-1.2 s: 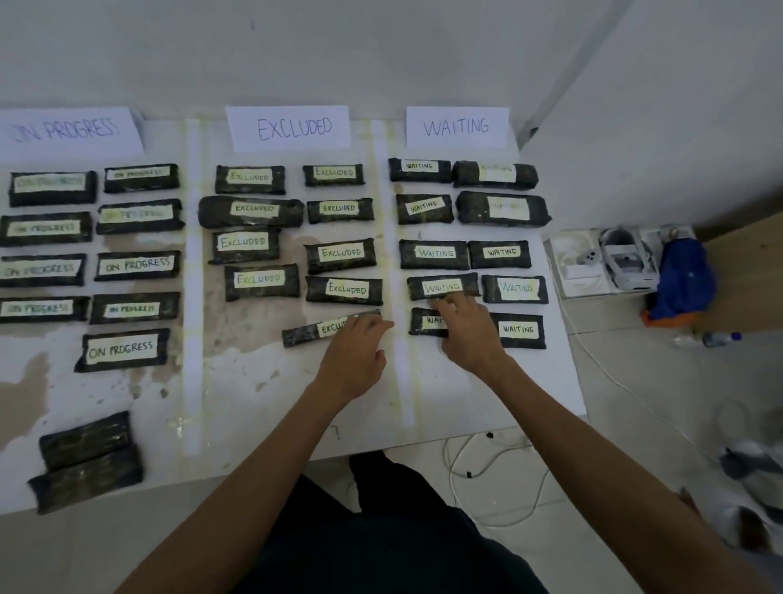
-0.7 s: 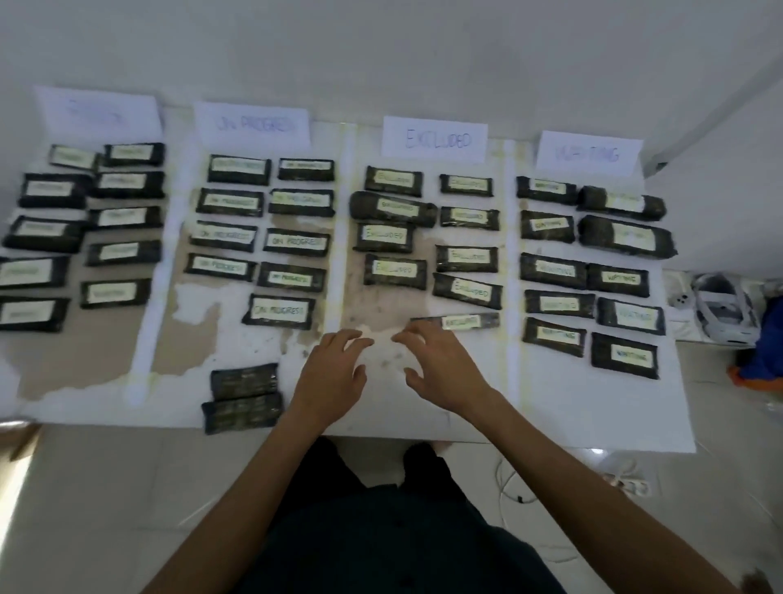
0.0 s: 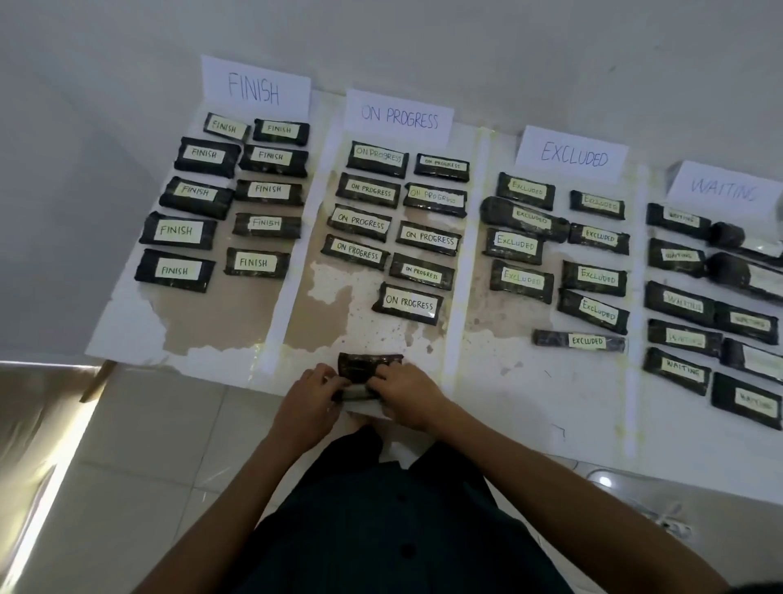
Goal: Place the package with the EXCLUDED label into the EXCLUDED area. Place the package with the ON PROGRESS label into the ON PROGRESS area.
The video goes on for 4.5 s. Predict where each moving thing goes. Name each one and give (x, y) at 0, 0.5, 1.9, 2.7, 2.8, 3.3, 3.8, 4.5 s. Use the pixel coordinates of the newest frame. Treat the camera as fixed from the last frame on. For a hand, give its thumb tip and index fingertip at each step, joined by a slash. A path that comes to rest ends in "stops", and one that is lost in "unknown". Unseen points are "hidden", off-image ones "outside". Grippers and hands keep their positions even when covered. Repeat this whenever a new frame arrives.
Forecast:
black package labeled EXCLUDED: (358, 391) (376, 352) (485, 315) (500, 316) stops
black package labeled ON PROGRESS: (369, 365) (369, 365) (369, 365) (369, 365) (369, 365) (365, 357) (353, 330) (347, 291)
left hand: (338, 408)/(346, 384) (342, 342)/(349, 326) (456, 334)/(460, 307) (425, 343)/(438, 324) (399, 357)/(411, 332) (346, 359)/(354, 339) (327, 334)/(329, 309) (331, 295)/(330, 269)
right hand: (386, 409)/(376, 390) (387, 364)/(385, 344) (491, 336)/(499, 308) (480, 346)/(481, 312) (455, 356)/(450, 321) (385, 365)/(374, 351) (373, 339)/(377, 318) (400, 336)/(399, 303)

